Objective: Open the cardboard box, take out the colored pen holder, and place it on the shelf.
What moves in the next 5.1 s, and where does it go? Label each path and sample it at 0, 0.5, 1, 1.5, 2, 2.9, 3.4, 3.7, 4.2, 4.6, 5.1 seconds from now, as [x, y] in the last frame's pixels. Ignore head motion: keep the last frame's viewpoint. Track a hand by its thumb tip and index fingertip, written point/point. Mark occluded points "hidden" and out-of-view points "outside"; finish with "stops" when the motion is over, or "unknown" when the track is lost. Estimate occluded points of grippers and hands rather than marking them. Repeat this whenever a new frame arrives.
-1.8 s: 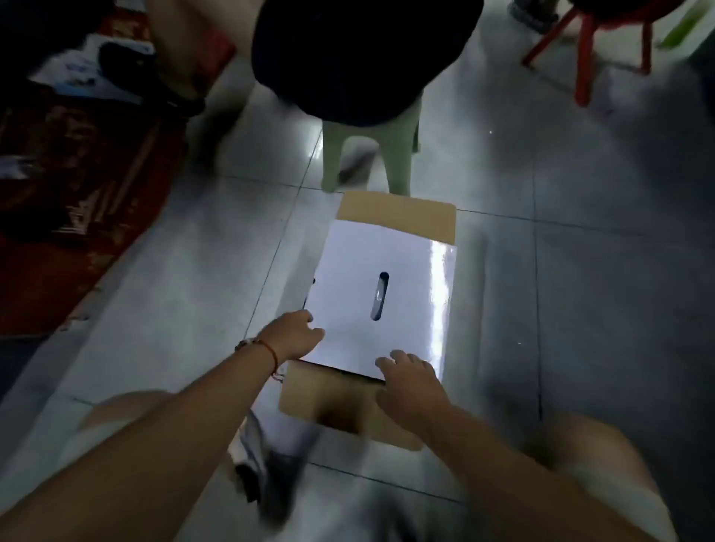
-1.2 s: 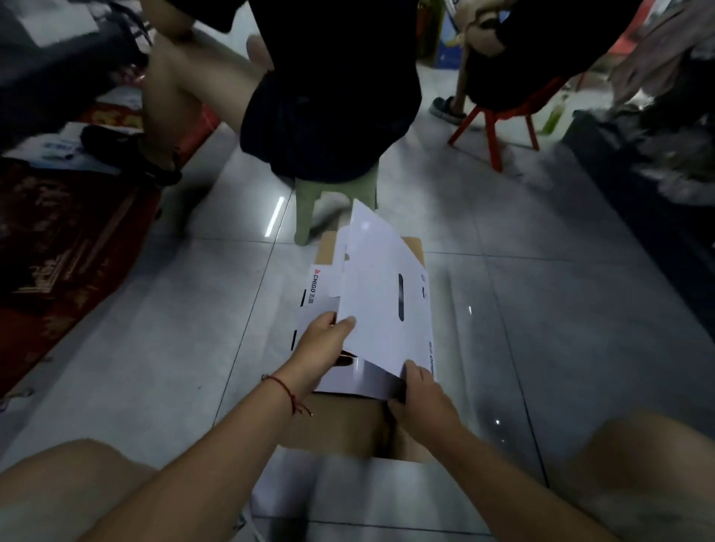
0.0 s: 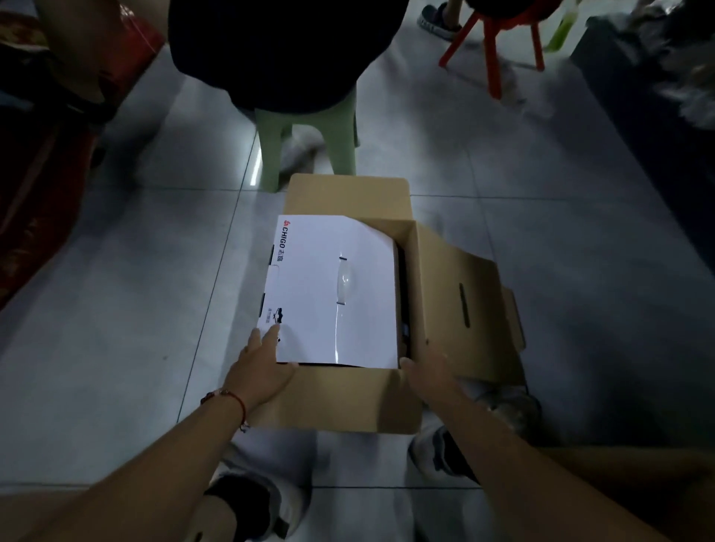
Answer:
cardboard box with white lid: [349, 302] [343, 299] [359, 293] [358, 286] [366, 285] [359, 271] stops
clear tube of pastel pencils: hidden hidden hidden [347, 278] [347, 278] [351, 265] [345, 239] outside hidden hidden hidden
clear tube of pastel pencils: hidden hidden hidden [368, 293] [368, 293] [370, 282] [366, 254] outside hidden hidden hidden
left hand: [297, 364]/[276, 323] [291, 356]/[269, 322] [283, 348]/[280, 319] [250, 343]/[264, 349] [296, 335]/[292, 333] [364, 285]/[342, 265] [356, 254]/[347, 260] outside/[309, 8] unknown
right hand: [406, 359]/[421, 345] [423, 362]/[424, 359] [442, 356]/[443, 360] [439, 353]/[440, 357] [446, 356]/[446, 357] [365, 303]/[377, 307] [363, 277]/[357, 283] outside/[432, 49] unknown

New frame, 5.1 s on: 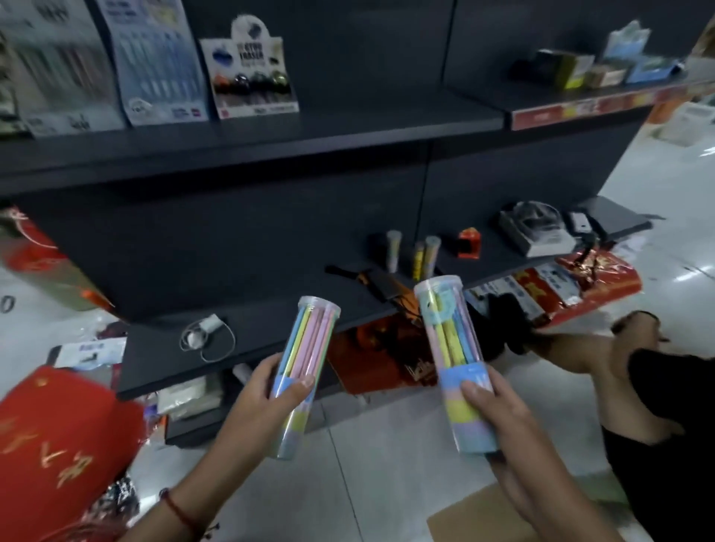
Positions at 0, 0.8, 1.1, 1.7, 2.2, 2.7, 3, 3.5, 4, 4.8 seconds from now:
clear tube of pastel pencils: [302, 375] [276, 62] [288, 54] [285, 63] [284, 58] [311, 53] [323, 44] [337, 44] [329, 44] [331, 51]
clear tube of pastel pencils: [457, 364] [357, 45] [341, 20] [326, 47] [323, 20] [323, 20] [323, 20] [323, 20] [323, 20] hidden
left hand: [306, 381]/[300, 355] [287, 70]/[271, 66] [292, 59]/[286, 62] [286, 69]/[284, 76] [283, 66]/[280, 68] [308, 77]/[307, 63] [316, 78]/[315, 57] [307, 115]/[304, 96] [307, 114]/[303, 93] [391, 211]/[406, 205]
right hand: [458, 393]/[451, 365] [359, 67]/[352, 67] [335, 47]/[335, 34] [320, 73]/[327, 57] [314, 73]/[316, 59] [304, 104]/[306, 84] [313, 99]/[318, 84] [333, 90]/[344, 66] [324, 89]/[338, 67] [436, 186]/[452, 179]

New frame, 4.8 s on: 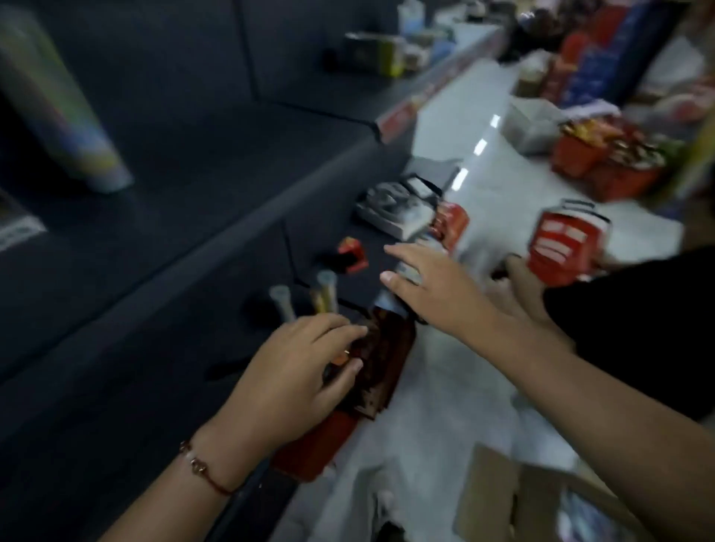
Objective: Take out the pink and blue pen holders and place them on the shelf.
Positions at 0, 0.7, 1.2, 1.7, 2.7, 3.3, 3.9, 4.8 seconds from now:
pink-capped marker bottle: hidden outside outside outside outside outside [360, 492] [114, 168]
pink-capped marker bottle: hidden outside outside outside outside outside [483, 454] [166, 104]
left hand: [359, 360]/[365, 329] outside outside outside outside outside [393, 480]/[366, 453] [134, 155]/[122, 148]
right hand: [381, 274]/[384, 247] outside outside outside outside outside [492, 498]/[458, 426] [169, 135]/[165, 108]

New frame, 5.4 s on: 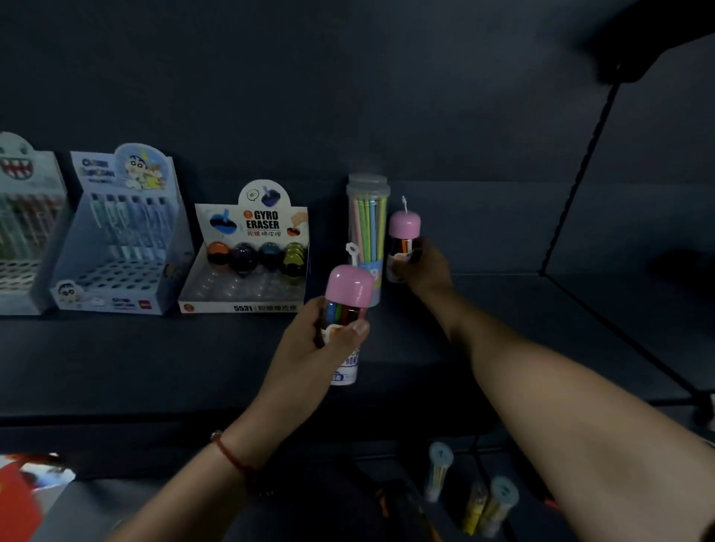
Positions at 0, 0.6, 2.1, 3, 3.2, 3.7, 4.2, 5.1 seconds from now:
pink-capped marker bottle: [344, 324] [341, 332] [407, 260] hidden hidden hidden hidden hidden
left hand: [362, 323]/[360, 314] [358, 325]/[360, 317] [324, 382]/[341, 342] outside unknown
right hand: [392, 260]/[402, 247] [353, 380]/[356, 353] [394, 295]/[405, 259] outside unknown

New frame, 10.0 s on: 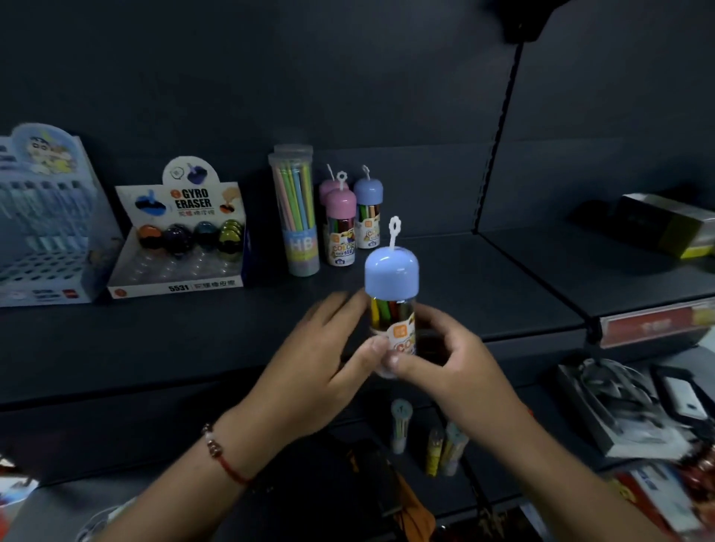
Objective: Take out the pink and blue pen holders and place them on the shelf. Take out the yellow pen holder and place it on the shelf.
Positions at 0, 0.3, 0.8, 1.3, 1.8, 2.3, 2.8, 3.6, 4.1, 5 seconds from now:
blue-capped marker bottle: [392, 311] [402, 239] [373, 228] [373, 228] [373, 228] hidden hidden hidden hidden hidden
left hand: [383, 334]/[382, 289] [348, 338]/[351, 303] [343, 337]/[341, 303] [340, 332]/[340, 300] [446, 457]/[464, 430] outside unknown
right hand: [382, 357]/[393, 305] [393, 273]/[404, 247] [366, 258]/[372, 234] [372, 251]/[386, 224] [535, 399]/[548, 359] outside unknown

